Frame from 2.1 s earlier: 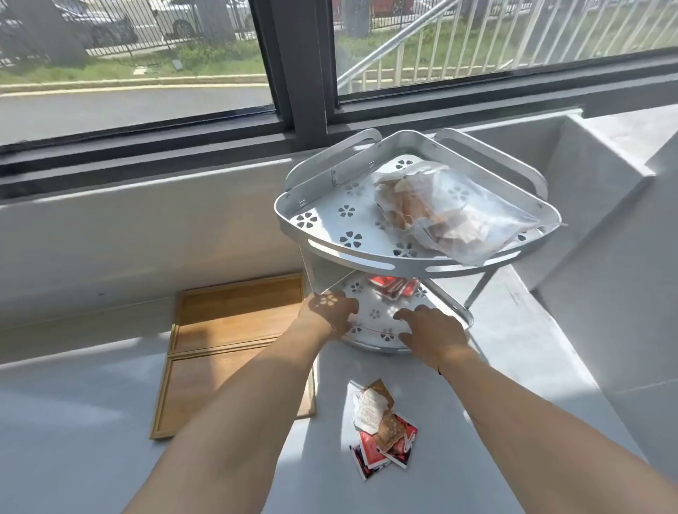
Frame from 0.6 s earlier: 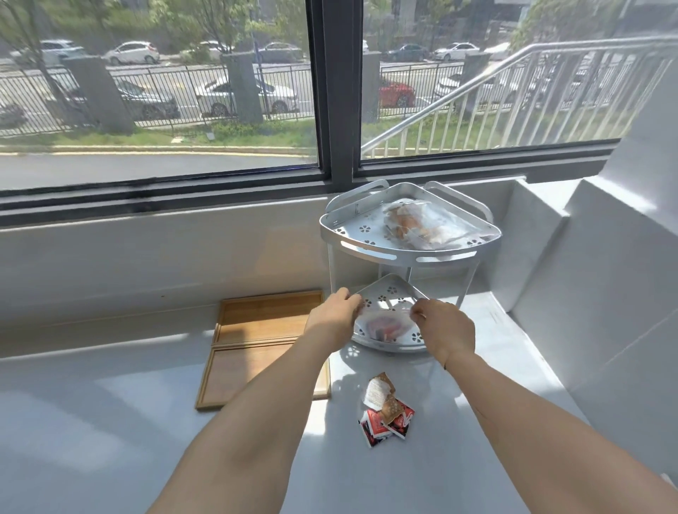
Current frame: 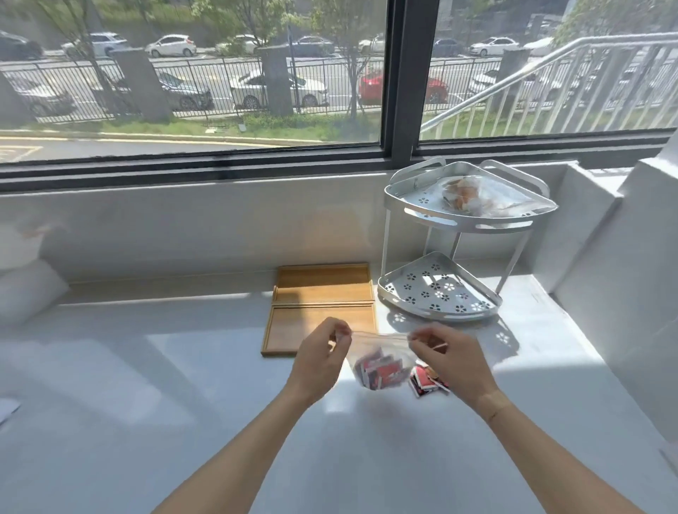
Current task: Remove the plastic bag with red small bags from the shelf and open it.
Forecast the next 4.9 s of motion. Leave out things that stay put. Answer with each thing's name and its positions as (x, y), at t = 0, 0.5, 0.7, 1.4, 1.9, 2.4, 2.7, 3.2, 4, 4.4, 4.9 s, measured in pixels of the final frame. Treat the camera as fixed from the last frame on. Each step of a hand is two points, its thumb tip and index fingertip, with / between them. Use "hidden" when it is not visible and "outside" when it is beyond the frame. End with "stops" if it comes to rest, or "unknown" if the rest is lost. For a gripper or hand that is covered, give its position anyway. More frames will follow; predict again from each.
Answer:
clear zip bag for red sachets: (381, 360) (321, 446) (318, 442) (316, 434) (321, 444) (324, 443) (324, 444) (323, 439) (322, 444) (320, 426) (321, 405)
bunch of red sachets: (381, 371) (321, 457) (321, 452) (322, 453) (319, 455) (318, 453) (318, 452) (319, 449) (325, 449) (320, 429) (317, 410)
left hand: (344, 340)/(348, 341) (286, 412)/(292, 411) (291, 403)/(296, 398) (313, 418)/(312, 429) (322, 414)/(311, 427) (324, 418)/(315, 428) (322, 415)/(316, 426) (316, 414)/(312, 427) (317, 419)/(310, 432) (280, 403)/(269, 411) (295, 387)/(286, 398)
right hand: (411, 351)/(408, 348) (350, 437)/(347, 434) (343, 435)/(342, 434) (310, 434)/(322, 419) (320, 429)/(321, 430) (323, 425)/(324, 433) (323, 422)/(321, 432) (315, 409)/(322, 428) (326, 413)/(333, 422) (362, 405)/(372, 405) (353, 378)/(355, 369)

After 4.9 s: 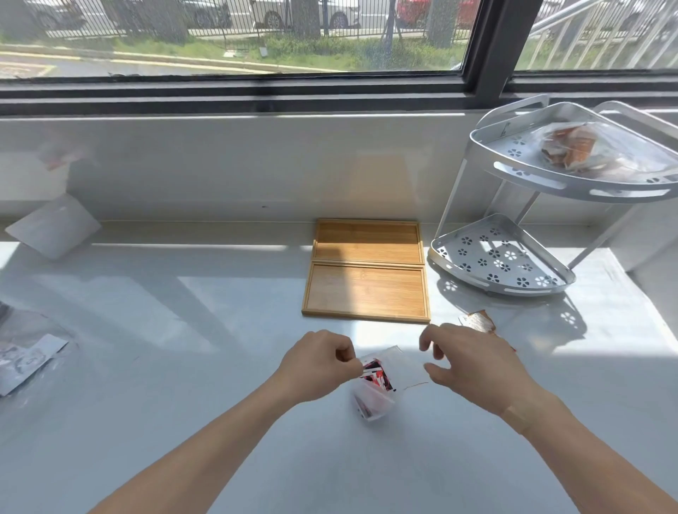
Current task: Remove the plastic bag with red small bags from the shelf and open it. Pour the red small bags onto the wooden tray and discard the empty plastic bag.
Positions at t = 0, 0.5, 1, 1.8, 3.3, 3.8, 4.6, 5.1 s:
clear zip bag for red sachets: (381, 384) (354, 343) (353, 310) (348, 281) (341, 255) (362, 256) (582, 402) (635, 468)
bunch of red sachets: (374, 386) (355, 362) (344, 335) (323, 290) (370, 285) stops
left hand: (355, 363)/(345, 374) (317, 331)/(323, 340) (323, 341)/(334, 336) (306, 270)/(307, 272) (326, 205)/(333, 211) (328, 215)/(336, 216) (544, 362)/(536, 369) (597, 383)/(607, 387)
right hand: (421, 360)/(422, 349) (355, 324)/(352, 327) (371, 288)/(368, 288) (387, 275)/(389, 279) (365, 282)/(364, 285) (388, 272)/(388, 277) (634, 419)/(635, 412) outside

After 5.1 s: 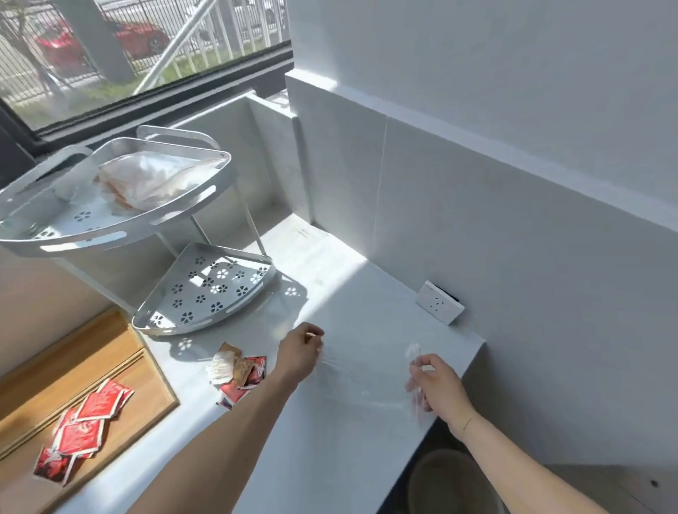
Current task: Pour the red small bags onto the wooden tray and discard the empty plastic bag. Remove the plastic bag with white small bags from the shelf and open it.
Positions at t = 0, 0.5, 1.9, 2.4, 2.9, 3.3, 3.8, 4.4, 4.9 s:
clear zip bag for red sachets: (368, 379) (393, 372) hidden hidden hidden hidden hidden (367, 368) (367, 368)
clear zip bag for white sachets: (154, 180) (154, 180) (154, 180) (181, 178) (83, 166) outside outside outside outside
bunch of white and brown sachets: (129, 189) (129, 189) hidden (161, 192) (88, 190) outside outside outside outside
left hand: (316, 340)/(323, 336) (350, 348)/(350, 336) (150, 209)/(128, 172) (110, 168)/(108, 169) outside outside outside outside outside
right hand: (417, 366)/(414, 372) (430, 377)/(436, 395) (210, 181)/(199, 156) (193, 150)/(192, 151) (45, 92)/(40, 83) outside outside outside outside

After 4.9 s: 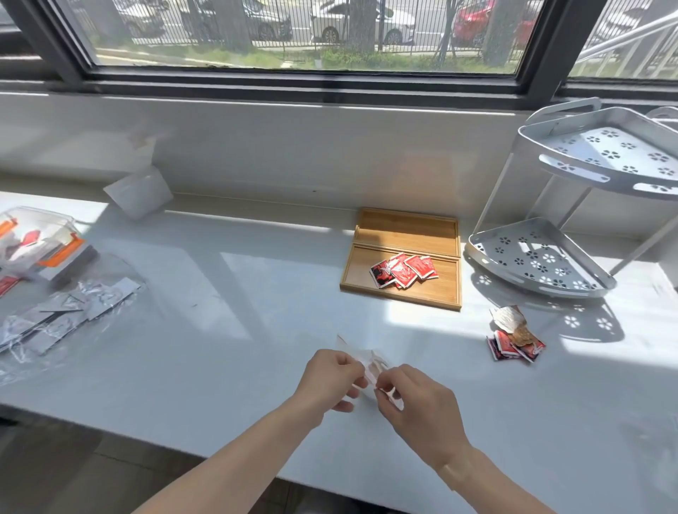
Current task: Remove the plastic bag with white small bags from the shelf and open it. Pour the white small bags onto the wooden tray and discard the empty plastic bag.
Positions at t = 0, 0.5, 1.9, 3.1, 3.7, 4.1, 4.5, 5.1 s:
clear zip bag for white sachets: (372, 369) (376, 369) (399, 314) (396, 240) (400, 193) (406, 185) (405, 171) (408, 166)
bunch of white and brown sachets: (376, 373) (376, 392) (391, 352) (382, 282) (376, 222) (394, 228) stops
left hand: (361, 368)/(364, 378) (373, 357)/(367, 365) (366, 312)/(352, 319) (368, 282)/(373, 284) (361, 197)/(361, 202) (376, 171)/(376, 176) (380, 149)/(379, 155) (368, 164)/(371, 167)
right hand: (377, 395)/(383, 393) (366, 369)/(372, 364) (445, 321)/(464, 332) (417, 233)/(414, 236) (430, 213)/(431, 220) (422, 227)/(419, 229) (412, 219)/(409, 219) (428, 206)/(426, 212)

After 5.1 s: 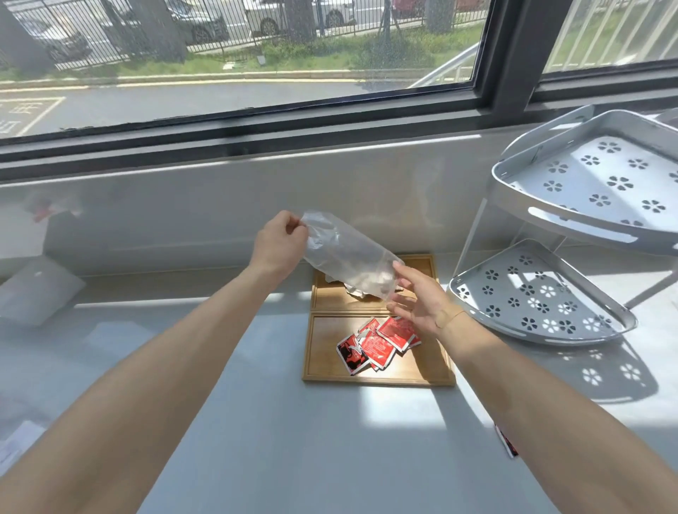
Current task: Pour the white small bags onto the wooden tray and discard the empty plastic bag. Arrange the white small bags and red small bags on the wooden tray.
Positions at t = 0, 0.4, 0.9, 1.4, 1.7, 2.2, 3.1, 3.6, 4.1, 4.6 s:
clear zip bag for white sachets: (347, 254) (402, 331) (550, 463) outside outside outside outside stops
white and brown sachet: (515, 390) (515, 390) (515, 390) (515, 390) (515, 390) (515, 390) (515, 390) (515, 390) (518, 386) (509, 377)
brown and white sachet: (539, 417) (539, 417) (539, 417) (539, 417) (539, 417) (539, 417) (539, 417) (539, 417) (536, 409) (530, 399)
left hand: (302, 231)/(307, 233) (348, 324)/(356, 320) (463, 407)/(493, 406) outside outside outside (632, 460)/(619, 442) (501, 410)/(489, 394) (519, 396)/(496, 372) (498, 386)/(492, 374)
right hand: (392, 267)/(390, 274) (454, 346)/(465, 333) (639, 502)/outside outside outside outside outside (596, 433)/(596, 416) (544, 412)/(547, 409) (545, 405)/(539, 395)

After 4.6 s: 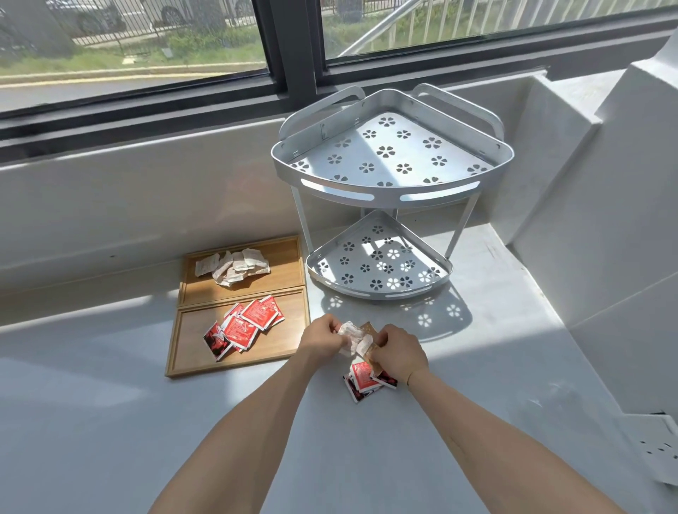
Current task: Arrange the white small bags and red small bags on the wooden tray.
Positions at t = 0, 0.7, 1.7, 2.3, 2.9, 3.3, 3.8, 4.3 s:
white and brown sachet: (351, 334) (369, 339) (263, 374) (190, 323) (208, 286) (205, 285) (199, 287) (199, 287)
brown and white sachet: (369, 349) (417, 358) (324, 361) (275, 298) (274, 275) (270, 276) (276, 275) (276, 275)
left hand: (346, 343)/(339, 334) (356, 345)/(360, 330) (262, 378)/(262, 370) (185, 320)/(188, 318) (197, 283)/(204, 277) (194, 290)/(197, 275) (233, 352)/(234, 336) (312, 402)/(310, 381)
right hand: (380, 351)/(377, 344) (421, 362)/(417, 357) (326, 366)/(320, 364) (277, 306)/(272, 296) (275, 271)/(272, 267) (273, 278)/(274, 266) (307, 343)/(310, 330) (415, 402)/(405, 381)

